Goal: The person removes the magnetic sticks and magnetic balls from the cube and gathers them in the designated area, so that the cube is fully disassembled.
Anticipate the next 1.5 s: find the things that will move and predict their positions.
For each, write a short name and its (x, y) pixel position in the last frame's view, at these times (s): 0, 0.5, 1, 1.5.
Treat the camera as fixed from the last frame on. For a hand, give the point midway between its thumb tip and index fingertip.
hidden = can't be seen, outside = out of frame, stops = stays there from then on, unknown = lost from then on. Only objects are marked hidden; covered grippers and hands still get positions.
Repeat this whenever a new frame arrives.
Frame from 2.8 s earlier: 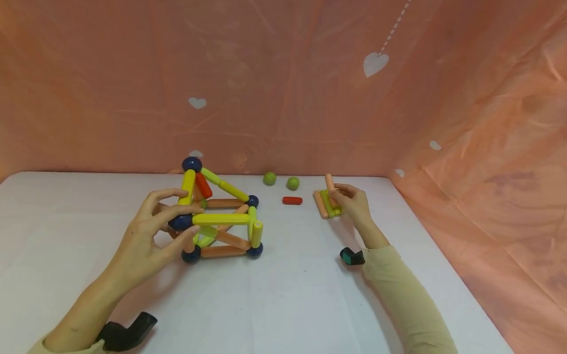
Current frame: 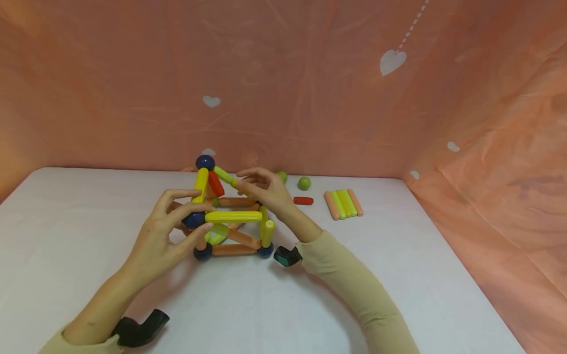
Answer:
short red magnetic stick: (215, 184) (214, 183) (219, 180) (250, 184)
right hand: (235, 180) (214, 182) (216, 181) (248, 185)

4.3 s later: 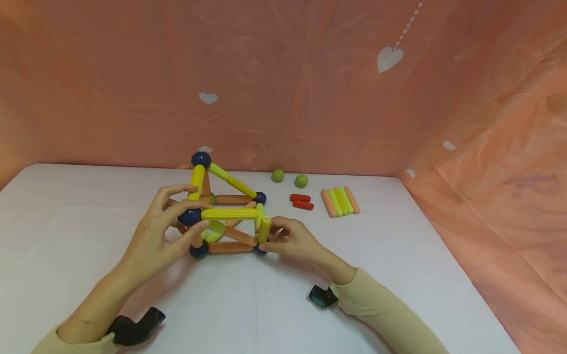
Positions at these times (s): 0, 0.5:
long yellow magnetic stick: (264, 230) (274, 222)

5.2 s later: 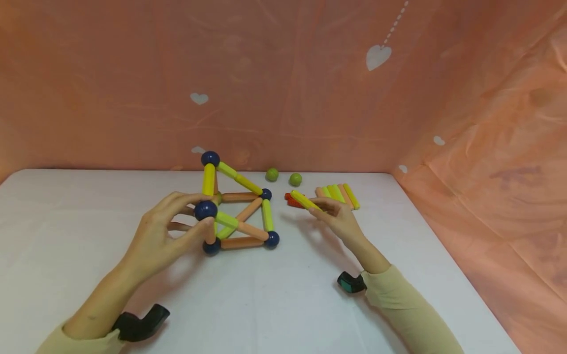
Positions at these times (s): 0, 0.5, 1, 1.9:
long yellow magnetic stick: (306, 202) (334, 191) (352, 188) (359, 196)
right hand: (306, 206) (334, 195) (351, 191) (359, 192)

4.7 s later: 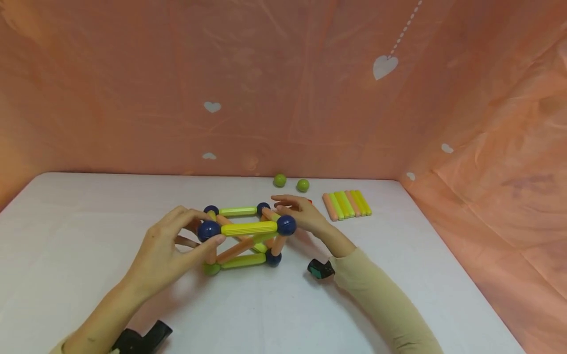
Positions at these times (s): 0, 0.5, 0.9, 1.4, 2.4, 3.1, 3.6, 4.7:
dark blue magnetic ball: (286, 225) (286, 225) (286, 224) (287, 225) (292, 225) (302, 218) (305, 194) (291, 182)
right hand: (271, 204) (278, 225) (271, 231) (271, 231) (278, 229) (285, 223) (295, 192) (287, 181)

